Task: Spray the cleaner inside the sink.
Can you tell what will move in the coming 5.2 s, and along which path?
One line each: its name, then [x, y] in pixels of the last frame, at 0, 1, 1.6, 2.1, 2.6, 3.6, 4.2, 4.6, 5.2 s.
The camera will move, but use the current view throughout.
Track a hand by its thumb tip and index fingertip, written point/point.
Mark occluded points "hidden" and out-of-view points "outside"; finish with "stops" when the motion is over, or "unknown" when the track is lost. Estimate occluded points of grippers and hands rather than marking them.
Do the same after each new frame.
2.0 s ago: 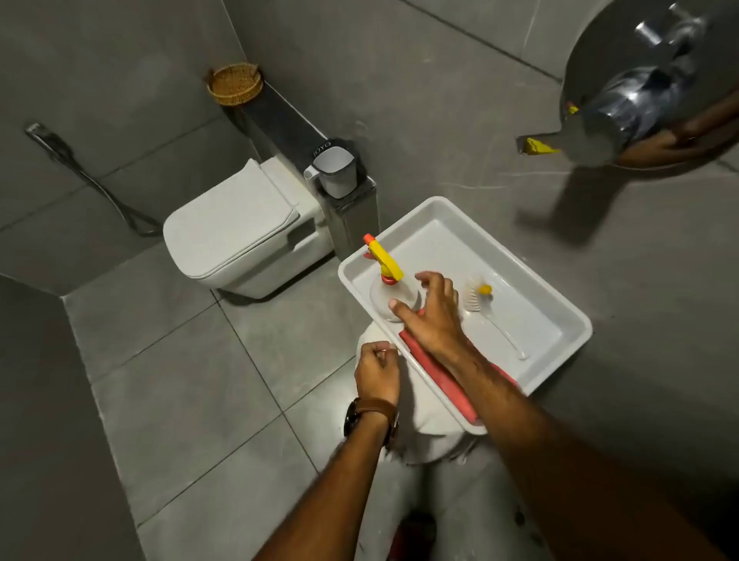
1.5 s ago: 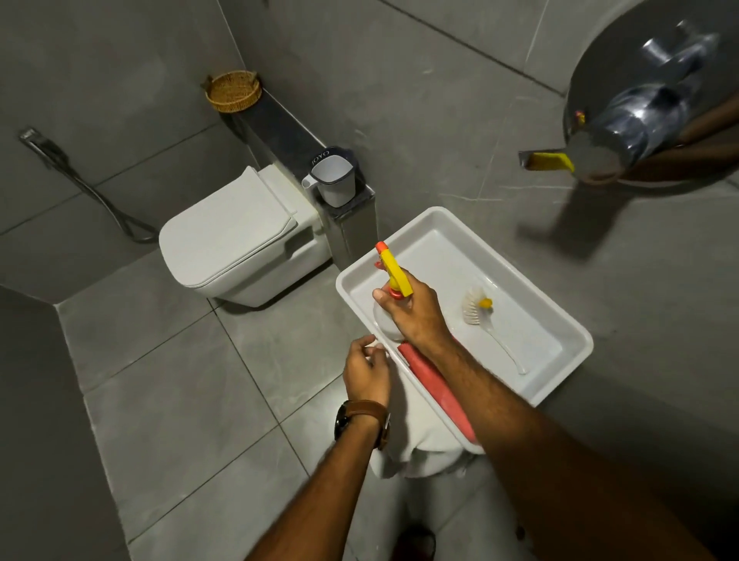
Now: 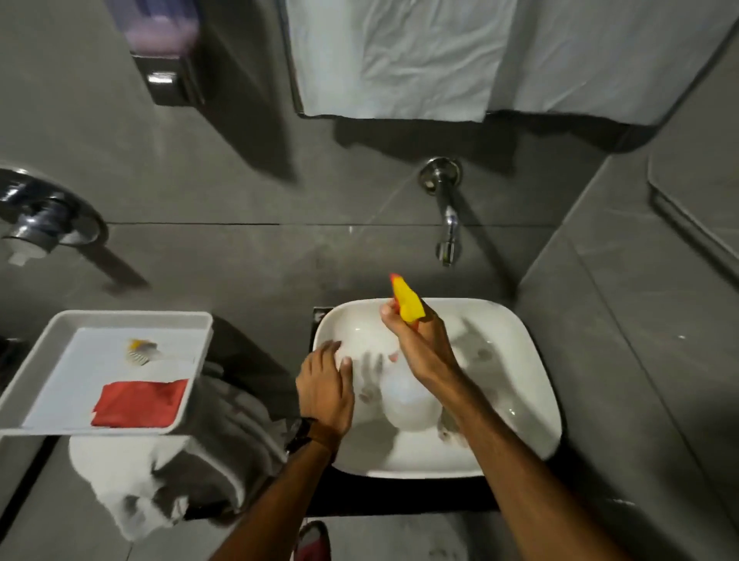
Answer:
white spray bottle with yellow nozzle: [410, 364] [416, 459] [465, 411] [497, 412] [533, 439] [556, 556] [475, 531] [418, 529] [476, 496]
left hand: [345, 360]/[339, 349] [319, 385]/[307, 361] stops
right hand: [384, 307]/[384, 283] [381, 388]/[378, 383] [434, 350]/[437, 366] [474, 349]/[475, 360] [504, 370]/[499, 370] [500, 454]/[496, 448] [438, 441]/[437, 455] [380, 437]/[384, 469] [448, 413]/[449, 437]

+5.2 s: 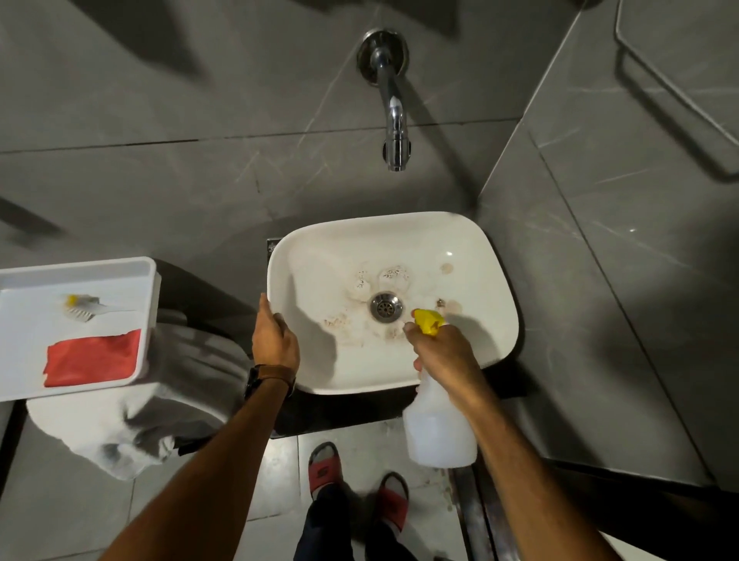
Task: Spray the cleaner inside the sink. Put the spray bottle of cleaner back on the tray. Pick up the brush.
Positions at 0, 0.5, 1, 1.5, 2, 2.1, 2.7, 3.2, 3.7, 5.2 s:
white spray bottle with yellow nozzle: [436, 396] [499, 384] [493, 353] [492, 354] [481, 396] [474, 397] [396, 394] [247, 343] [88, 350] [26, 370]
white scrub brush with yellow tab: [91, 309] [91, 309] [91, 309] [91, 309] [91, 309] [91, 309] [91, 309] [91, 309] [91, 309] [99, 284]
left hand: [275, 316]/[265, 294] [276, 317]/[266, 294] [276, 317]/[268, 294] [276, 316]/[266, 292] [277, 317]/[264, 294] [276, 316]/[263, 293] [257, 312]/[248, 302] [47, 366]/[35, 364] outside [67, 341]/[50, 341]
right hand: [407, 326]/[410, 348] [476, 316]/[474, 321] [481, 281]/[481, 285] [478, 284]/[478, 280] [459, 325]/[456, 324] [450, 326]/[448, 328] [316, 341]/[318, 317] [42, 331]/[34, 300] outside [107, 293]/[119, 289]

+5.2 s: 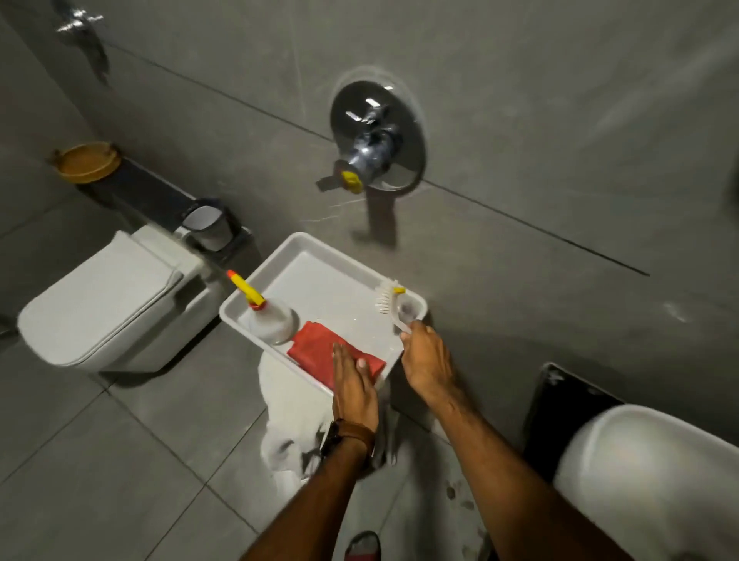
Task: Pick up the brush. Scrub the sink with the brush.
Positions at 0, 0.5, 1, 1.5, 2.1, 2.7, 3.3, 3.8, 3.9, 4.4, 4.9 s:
white scrub brush with yellow tab: [394, 312] [561, 401] outside [687, 539] [652, 554] outside outside outside outside outside outside
left hand: [358, 360]/[340, 344] [546, 453]/[517, 416] [584, 534]/[589, 466] [587, 525]/[592, 466] [590, 517]/[595, 466] [596, 520]/[597, 469] [594, 522]/[599, 469] [592, 520]/[594, 467] [589, 519]/[593, 466] [594, 520]/[596, 468] [595, 519]/[596, 467]
right hand: [405, 333]/[410, 331] [609, 442]/[587, 436] outside outside outside outside outside outside outside outside outside

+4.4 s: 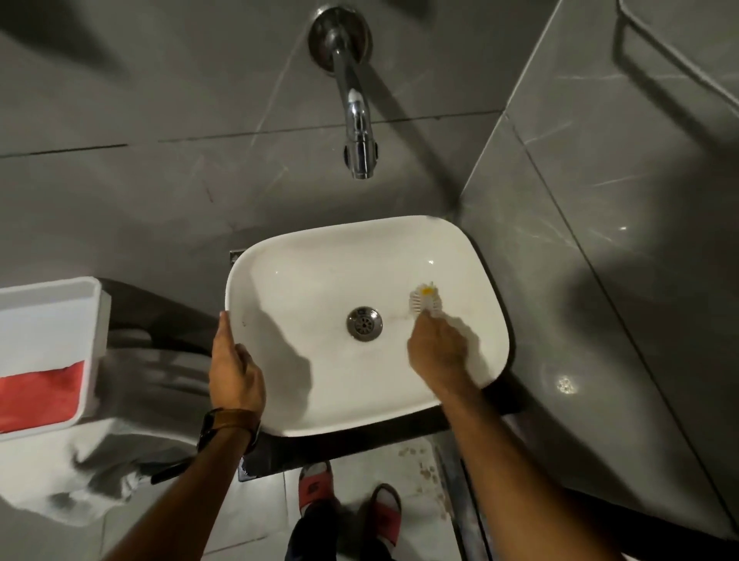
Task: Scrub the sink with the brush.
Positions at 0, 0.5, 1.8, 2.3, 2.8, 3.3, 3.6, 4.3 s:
white scrub brush with yellow tab: [426, 307] [431, 268] [443, 326] [398, 301] [378, 295] [301, 294] [431, 273] [448, 318]
left hand: [239, 348]/[223, 314] [241, 347]/[223, 313] [242, 332]/[220, 312] stops
right hand: [424, 329]/[424, 323] [426, 299]/[440, 274] [448, 342]/[445, 349] [393, 329]/[393, 325] [380, 319]/[383, 315] [306, 315]/[307, 316] [429, 299]/[436, 273] [460, 324]/[463, 323]

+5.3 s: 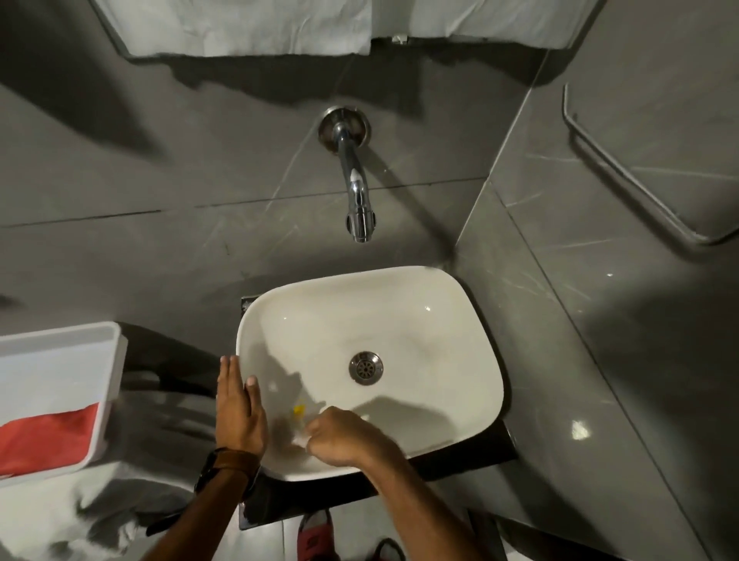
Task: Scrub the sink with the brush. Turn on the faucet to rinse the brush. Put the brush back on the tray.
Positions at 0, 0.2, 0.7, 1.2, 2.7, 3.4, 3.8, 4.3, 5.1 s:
white scrub brush with yellow tab: [298, 426] [337, 372] [390, 324] [372, 294] [380, 313] [384, 363] [211, 356] [47, 398] [37, 397]
left hand: [250, 376]/[235, 360] [272, 321]/[282, 318] [347, 231]/[349, 222] [386, 214]/[360, 230] [379, 223]/[366, 222] [339, 218]/[325, 257] [96, 344]/[125, 365] outside outside
right hand: [319, 446]/[313, 449] [350, 398]/[342, 397] [399, 335]/[392, 335] [383, 313]/[380, 304] [392, 329]/[391, 321] [392, 343]/[397, 357] [236, 357]/[223, 370] [53, 388]/[60, 397] [78, 396]/[52, 386]

